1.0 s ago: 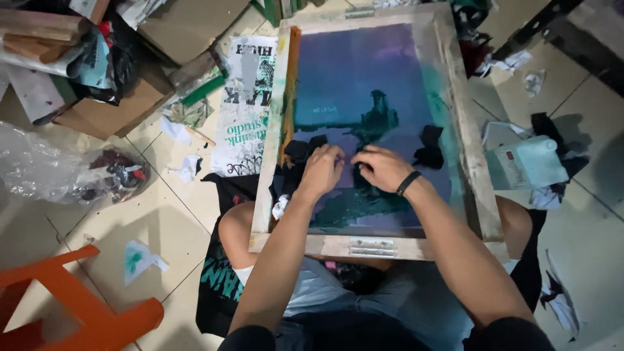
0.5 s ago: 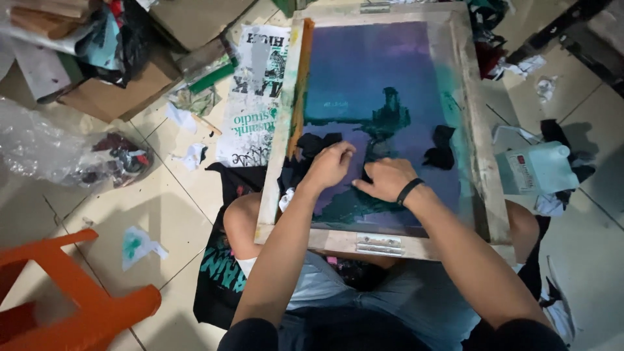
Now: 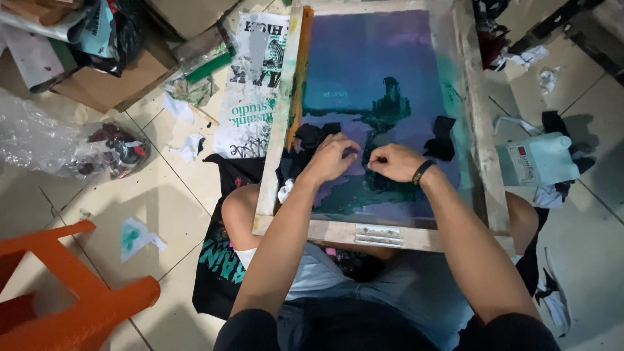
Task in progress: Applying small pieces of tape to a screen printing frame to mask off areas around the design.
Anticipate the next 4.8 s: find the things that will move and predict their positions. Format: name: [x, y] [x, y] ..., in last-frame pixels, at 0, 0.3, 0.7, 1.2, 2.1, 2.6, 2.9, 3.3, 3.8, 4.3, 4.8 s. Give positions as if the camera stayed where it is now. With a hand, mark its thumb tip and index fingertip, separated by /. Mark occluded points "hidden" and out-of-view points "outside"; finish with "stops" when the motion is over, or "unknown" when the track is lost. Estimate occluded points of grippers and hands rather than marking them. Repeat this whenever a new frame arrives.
left hand: [355, 154]/[360, 151] [360, 164]/[366, 160] [364, 165]/[367, 164] [355, 157]/[362, 147] [368, 168]/[359, 138] [362, 163]/[358, 136] [362, 163]/[358, 137] [362, 165]/[358, 137] [364, 166]/[358, 137] [365, 163]/[357, 136] [376, 175]/[359, 137]

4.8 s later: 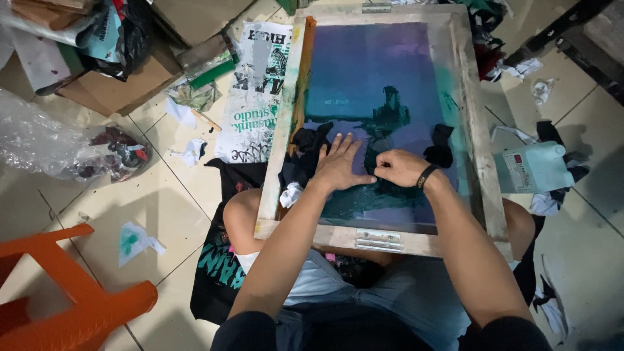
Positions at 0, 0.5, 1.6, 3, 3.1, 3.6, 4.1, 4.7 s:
small piece of clear tape: [374, 172] [374, 169] [383, 151] [364, 154] [364, 154] [365, 155] [364, 153] [392, 144]
left hand: [376, 180]/[360, 143] [361, 166]/[358, 143] [352, 152]/[353, 138] [355, 158]/[356, 144] [356, 159]/[357, 143] [357, 159]/[357, 144] [359, 157]/[356, 141] [364, 162]/[359, 156]
right hand: [372, 168]/[383, 176] [373, 166]/[383, 175] [381, 154]/[381, 154] [361, 152]/[368, 150] [363, 153]/[369, 152] [368, 158]/[366, 155] [365, 152]/[363, 145] [391, 145]/[386, 140]

